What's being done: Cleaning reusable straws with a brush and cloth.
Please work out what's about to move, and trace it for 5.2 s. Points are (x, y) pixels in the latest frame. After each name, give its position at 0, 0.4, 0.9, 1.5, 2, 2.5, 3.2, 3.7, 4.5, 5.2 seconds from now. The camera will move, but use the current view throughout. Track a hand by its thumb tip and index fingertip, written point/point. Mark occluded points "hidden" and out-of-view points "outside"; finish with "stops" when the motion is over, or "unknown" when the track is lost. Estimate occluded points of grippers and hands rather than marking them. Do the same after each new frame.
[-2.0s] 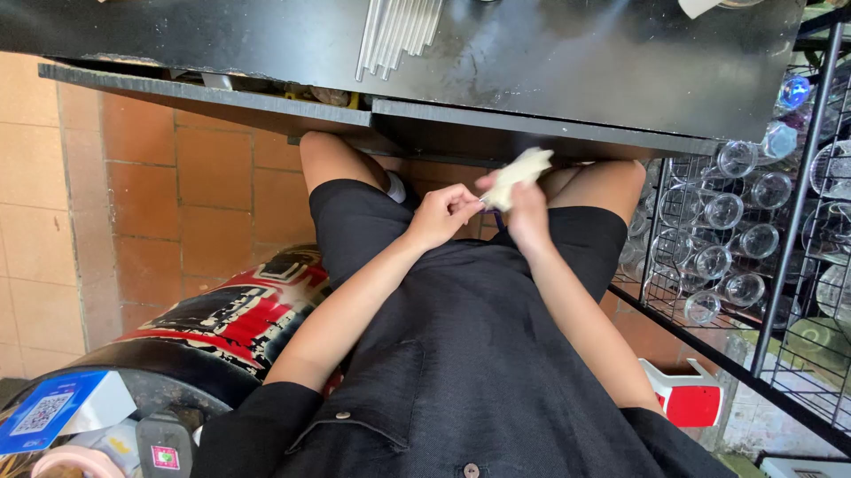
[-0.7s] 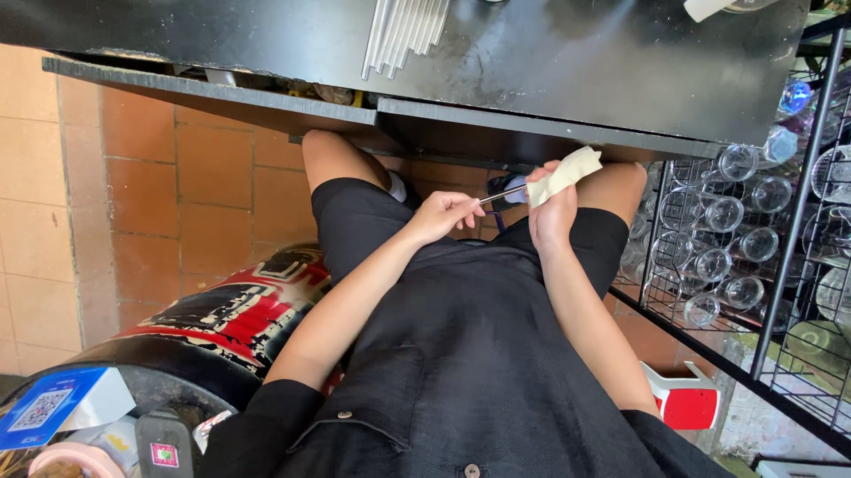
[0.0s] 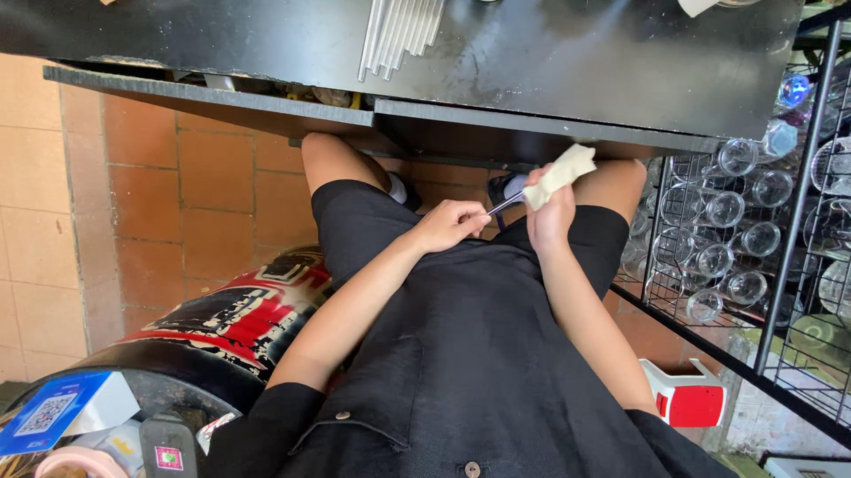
cream wiping cloth: (560, 175) (572, 178) (500, 196) (481, 198) (493, 194) (507, 197) (509, 193) (518, 188) (492, 204) (499, 200)
metal straw: (520, 197) (526, 198) (502, 192) (479, 195) (397, 148) (329, 31) (380, 18) stops
metal straw: hidden hidden hidden hidden hidden hidden hidden (421, 40) (474, 200) (478, 197)
left hand: (487, 219)/(477, 231) (488, 222)/(480, 231) (482, 227)/(486, 225) (449, 176)/(454, 153) (349, 126)/(351, 119) (313, 69)/(305, 69) (444, 21)/outside outside (462, 187)/(468, 186) (455, 180)/(462, 181)
right hand: (555, 173)/(545, 172) (569, 173)/(558, 177) (490, 206)/(474, 207) (490, 203)/(467, 217) (489, 207)/(475, 211) (504, 201)/(492, 194) (506, 196)/(508, 175) (513, 190)/(513, 173) (490, 204)/(485, 196) (500, 195)/(488, 192)

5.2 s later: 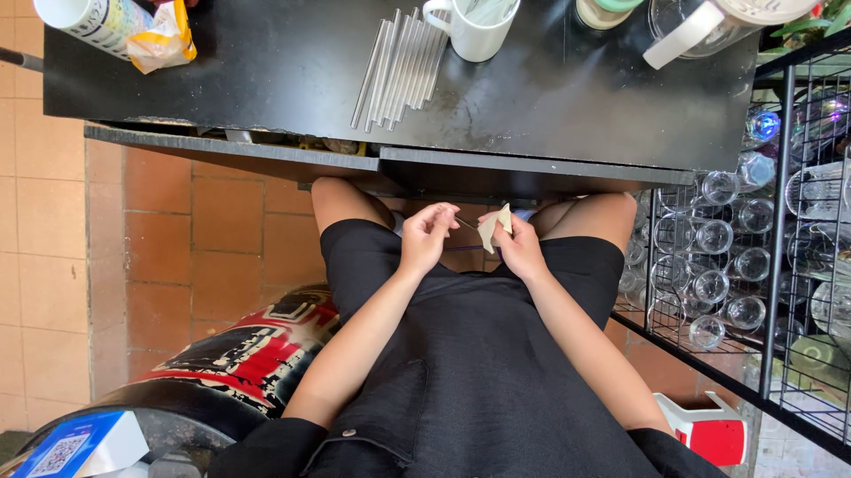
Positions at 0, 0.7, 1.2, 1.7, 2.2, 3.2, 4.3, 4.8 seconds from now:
cream wiping cloth: (493, 227) (495, 226) (471, 244) (465, 247) (473, 246) stops
metal straw: (473, 226) (485, 243) (469, 231) (462, 230) (472, 231) (475, 232) (469, 230) (462, 226)
left hand: (450, 210)/(457, 211) (463, 219)/(471, 222) (456, 215)/(465, 214) (424, 199)/(436, 200) (462, 215)/(467, 211) (457, 214)/(460, 208) (436, 206)/(441, 204) (418, 195)/(423, 189)
right hand: (494, 223)/(483, 220) (495, 224)/(490, 206) (470, 242)/(469, 239) (467, 241)/(466, 242) (478, 240)/(479, 240) stops

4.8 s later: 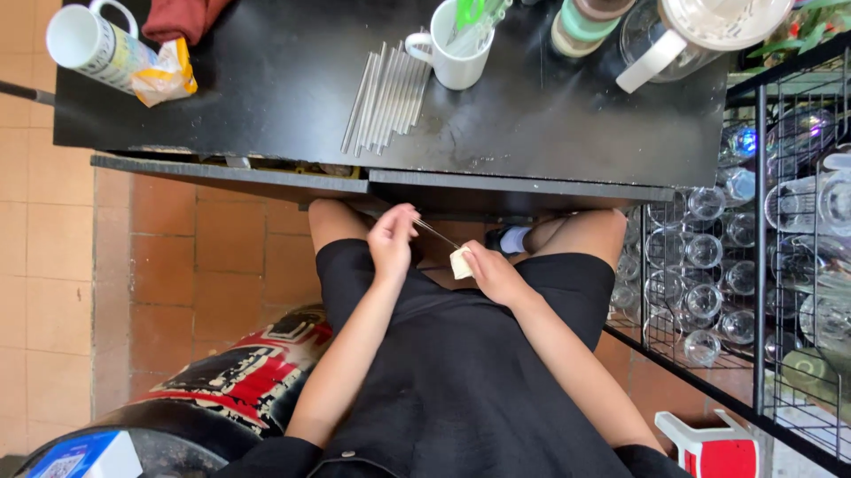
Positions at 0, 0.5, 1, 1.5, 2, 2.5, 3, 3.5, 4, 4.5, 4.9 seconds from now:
cream wiping cloth: (461, 263) (462, 259) (491, 234) (526, 229) (497, 231) (512, 226) (516, 227) (484, 236) (460, 258) stops
metal straw: (449, 242) (462, 247) (497, 232) (507, 246) (496, 229) (498, 234) (501, 235) (492, 226) (463, 248) (455, 239) (457, 239)
left hand: (406, 212)/(411, 207) (446, 232)/(450, 225) (474, 265)/(479, 263) (477, 272)/(480, 275) (469, 249)/(467, 256) (468, 251)/(464, 261) (476, 255)/(472, 262) (469, 256)/(463, 263) (442, 226)/(449, 212) (417, 212)/(420, 209) (434, 222)/(437, 219)
right hand: (465, 253)/(465, 253) (464, 252)/(466, 253) (498, 223)/(484, 228) (535, 215)/(524, 219) (507, 221)/(497, 218) (522, 216)/(514, 215) (527, 214)/(518, 215) (497, 223)/(482, 227) (464, 249)/(459, 249) stops

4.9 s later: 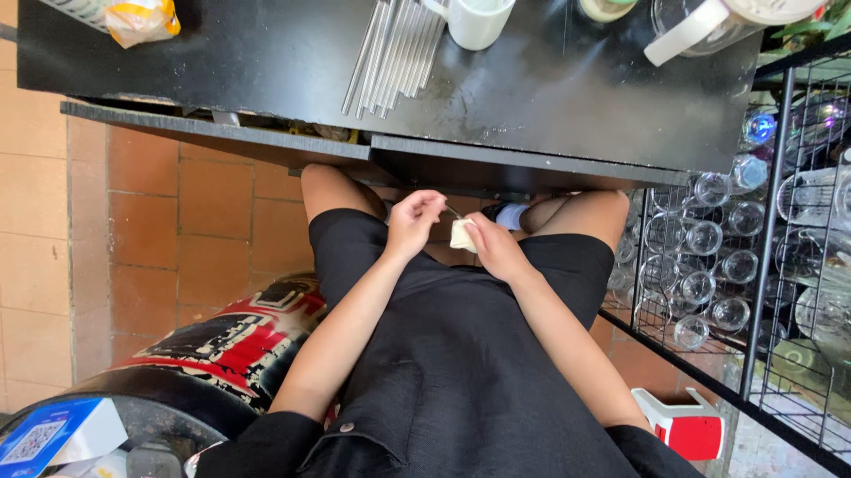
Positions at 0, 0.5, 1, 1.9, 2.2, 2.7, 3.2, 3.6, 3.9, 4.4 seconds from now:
left hand: (439, 201)/(442, 198) (443, 205)/(447, 203) (415, 189)/(423, 185) (449, 210)/(451, 210) (418, 186)/(423, 181) (447, 208)/(447, 209) (435, 198)/(432, 191) (457, 225)/(457, 219) (453, 216)/(454, 213) (430, 196)/(430, 192)

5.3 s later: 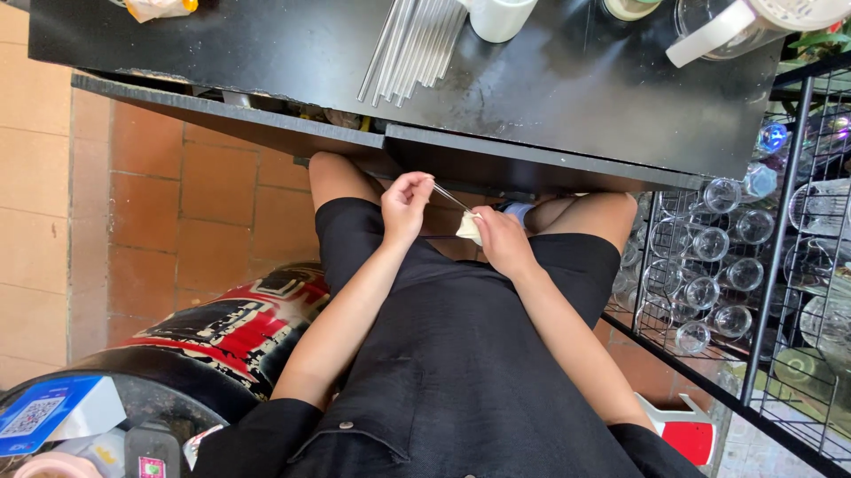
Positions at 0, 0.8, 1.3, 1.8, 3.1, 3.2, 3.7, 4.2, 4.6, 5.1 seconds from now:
cream wiping cloth: (469, 227) (472, 226) (474, 227) (506, 207) (496, 208) (487, 214) (544, 190) (479, 217) (535, 197) (523, 198)
metal straw: (464, 208) (472, 210) (475, 214) (511, 204) (509, 205) (509, 207) (510, 203) (507, 191) (509, 203) (509, 209)
left hand: (430, 183)/(430, 178) (448, 194)/(449, 189) (461, 205)/(463, 201) (481, 229)/(489, 232) (468, 220)/(469, 214) (467, 220)/(465, 217) (473, 223)/(473, 216) (467, 216)/(469, 211) (476, 225)/(474, 221) (477, 229)/(476, 225)
right hand: (475, 221)/(473, 214) (478, 217)/(476, 213) (479, 218)/(477, 217) (518, 195)/(507, 194) (508, 199)/(496, 196) (493, 209)/(483, 202) (552, 186)/(541, 176) (483, 214)/(479, 206) (545, 190)/(533, 182) (533, 192)/(520, 187)

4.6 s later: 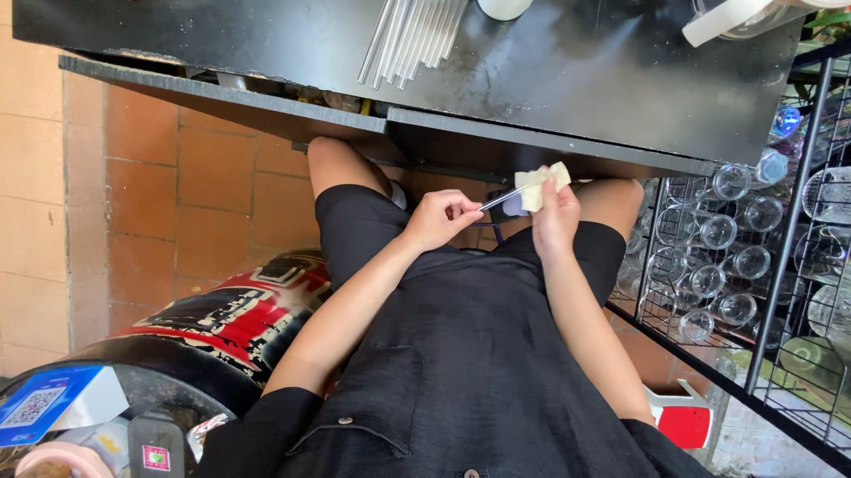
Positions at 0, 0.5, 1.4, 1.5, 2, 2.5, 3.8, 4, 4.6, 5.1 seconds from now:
cream wiping cloth: (540, 186) (528, 188) (511, 192) (498, 199) (538, 189) (520, 197) (516, 201) (521, 199) (521, 206) (515, 205)
metal straw: (513, 193) (513, 198) (518, 186) (516, 185) (510, 200) (406, 85) (397, 38) (399, 33) hidden hidden
metal straw: hidden hidden hidden hidden hidden hidden hidden hidden outside (415, 52)
left hand: (480, 214)/(477, 210) (481, 218)/(479, 214) (481, 216)/(479, 212) (478, 217)/(474, 215) (473, 221)/(474, 213) (362, 126)/(365, 127) (388, 95)/(385, 77) (399, 75)/(393, 52) outside (450, 2)/(441, 3)
right hand: (551, 179)/(539, 171) (538, 181)/(525, 176) (520, 187)/(511, 180) (506, 194)/(497, 189) (553, 180)/(538, 173) (539, 181)/(523, 178) (528, 184)/(513, 184) (527, 183)/(517, 180) (533, 187)/(521, 183) (528, 189)/(517, 187)

